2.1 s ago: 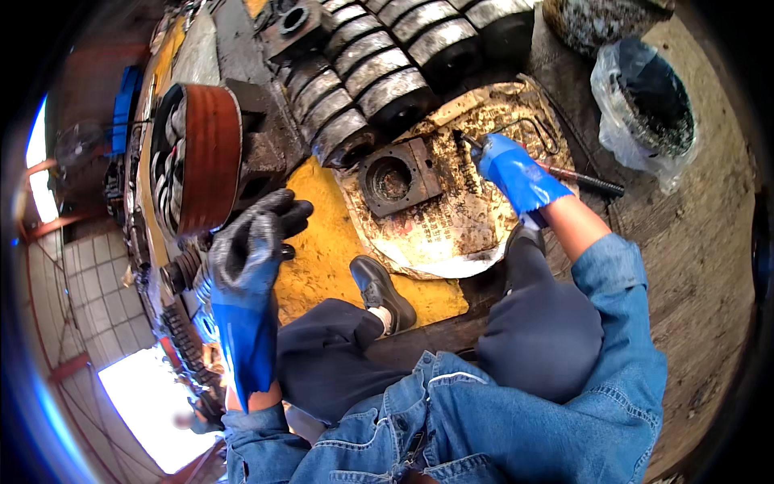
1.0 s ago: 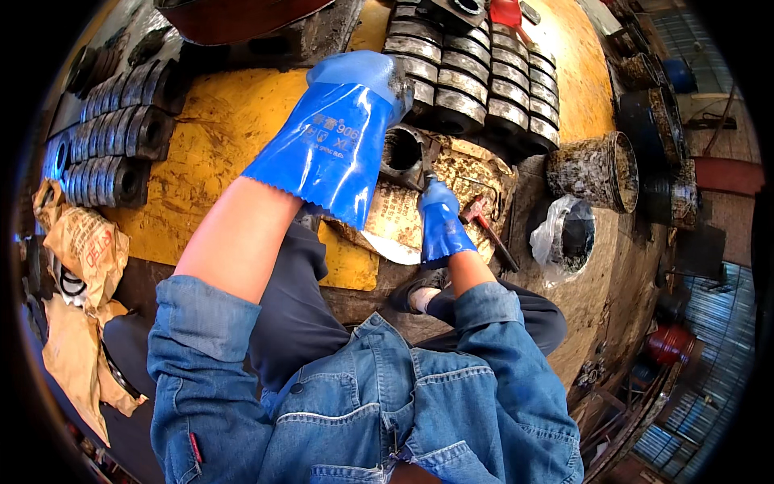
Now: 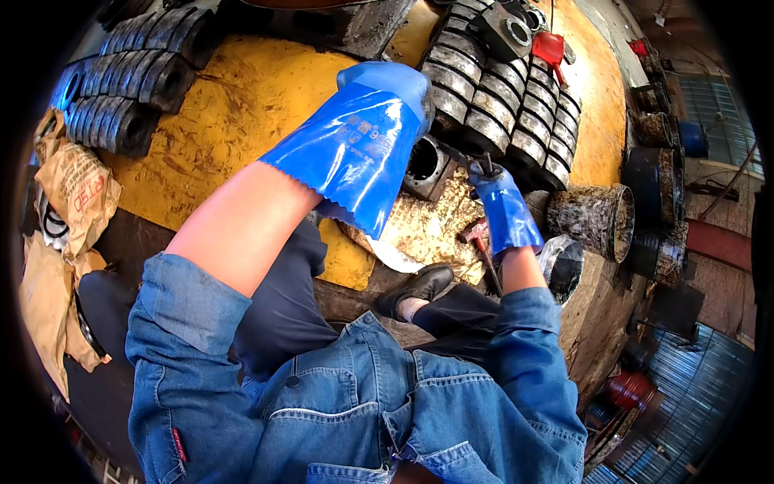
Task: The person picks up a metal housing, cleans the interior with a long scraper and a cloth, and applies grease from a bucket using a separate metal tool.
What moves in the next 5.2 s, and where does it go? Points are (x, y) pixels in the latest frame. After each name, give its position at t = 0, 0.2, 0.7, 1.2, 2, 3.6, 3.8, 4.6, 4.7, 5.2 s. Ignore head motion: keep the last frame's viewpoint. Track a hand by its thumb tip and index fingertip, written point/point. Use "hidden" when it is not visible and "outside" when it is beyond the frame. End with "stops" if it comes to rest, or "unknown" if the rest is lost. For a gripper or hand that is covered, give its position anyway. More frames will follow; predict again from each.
long dark metal scraper: (479, 163) (464, 155) (483, 155) (477, 175) (592, 299) (461, 172) (468, 166) (425, 159) (427, 164) (458, 176)
left hand: (438, 125)/(424, 110) (423, 123)/(410, 113) (431, 134)/(425, 126) (437, 139)/(433, 132) (451, 133)/(442, 117) (437, 125)/(421, 113) (440, 128)/(423, 116) (432, 133)/(416, 119) (430, 134)/(414, 120) (440, 137)/(425, 121)
right hand: (488, 178)/(486, 180) (464, 161)/(464, 164) (478, 159)/(489, 162) (483, 165)/(487, 176) (604, 285)/(597, 286) (473, 182)/(472, 180) (467, 161)/(465, 163) (439, 160)/(438, 159) (441, 165)/(440, 163) (461, 178)/(464, 177)

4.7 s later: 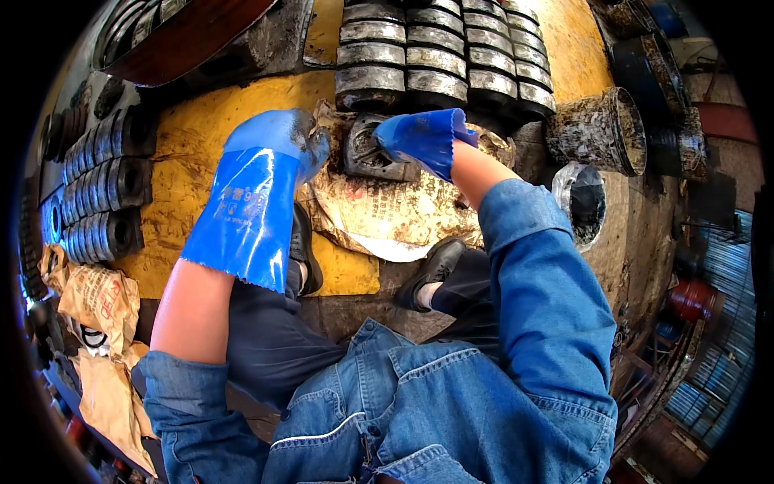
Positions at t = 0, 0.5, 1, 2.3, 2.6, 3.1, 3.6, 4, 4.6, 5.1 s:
long dark metal scraper: (373, 149) (401, 149) (384, 143) (397, 136) (511, 150) (584, 242) (556, 219) (517, 156) (380, 140) (393, 150)
left hand: (318, 139)/(300, 134) (327, 138)/(309, 127) (320, 140)/(307, 135) (336, 140)/(319, 129) (351, 126)/(336, 121) (359, 141)/(343, 127) (345, 137)/(330, 127) (326, 121)/(310, 114) (318, 129)/(300, 130) (330, 139)/(316, 129)
right hand: (386, 142)/(385, 141) (403, 149)/(409, 145) (409, 150)/(403, 148) (411, 132)/(413, 137) (540, 158)/(538, 157) (582, 249)/(585, 246) (555, 236)/(557, 232) (516, 167)/(511, 158) (403, 148)/(394, 139) (405, 139)/(409, 139)

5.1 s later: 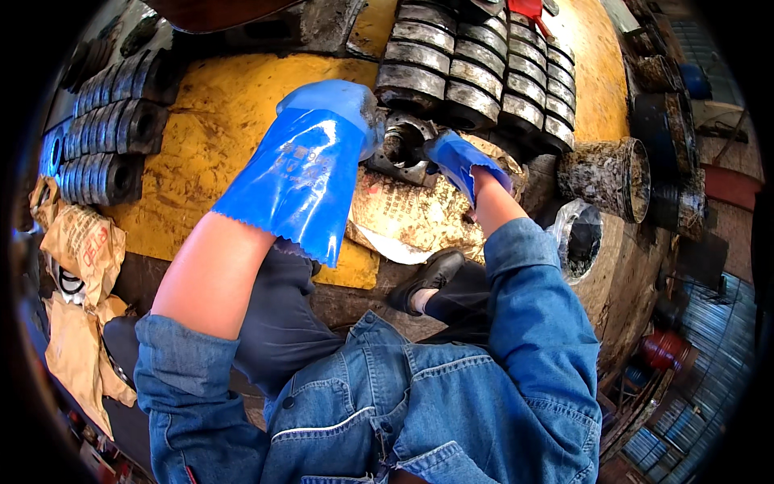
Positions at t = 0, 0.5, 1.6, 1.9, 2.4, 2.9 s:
long dark metal scraper: (418, 155) (411, 168) (593, 242) (573, 227) (529, 176) (435, 148)
left hand: (381, 131)/(367, 117) (376, 125)/(354, 118) (375, 125)/(360, 117) (361, 126)/(347, 118) (365, 116)/(345, 111) (364, 113)/(344, 106)
right hand: (432, 148)/(435, 148) (426, 168)/(421, 166) (587, 240)/(584, 241) (557, 240)/(565, 234) (550, 195)/(540, 199) (447, 144)/(447, 142)

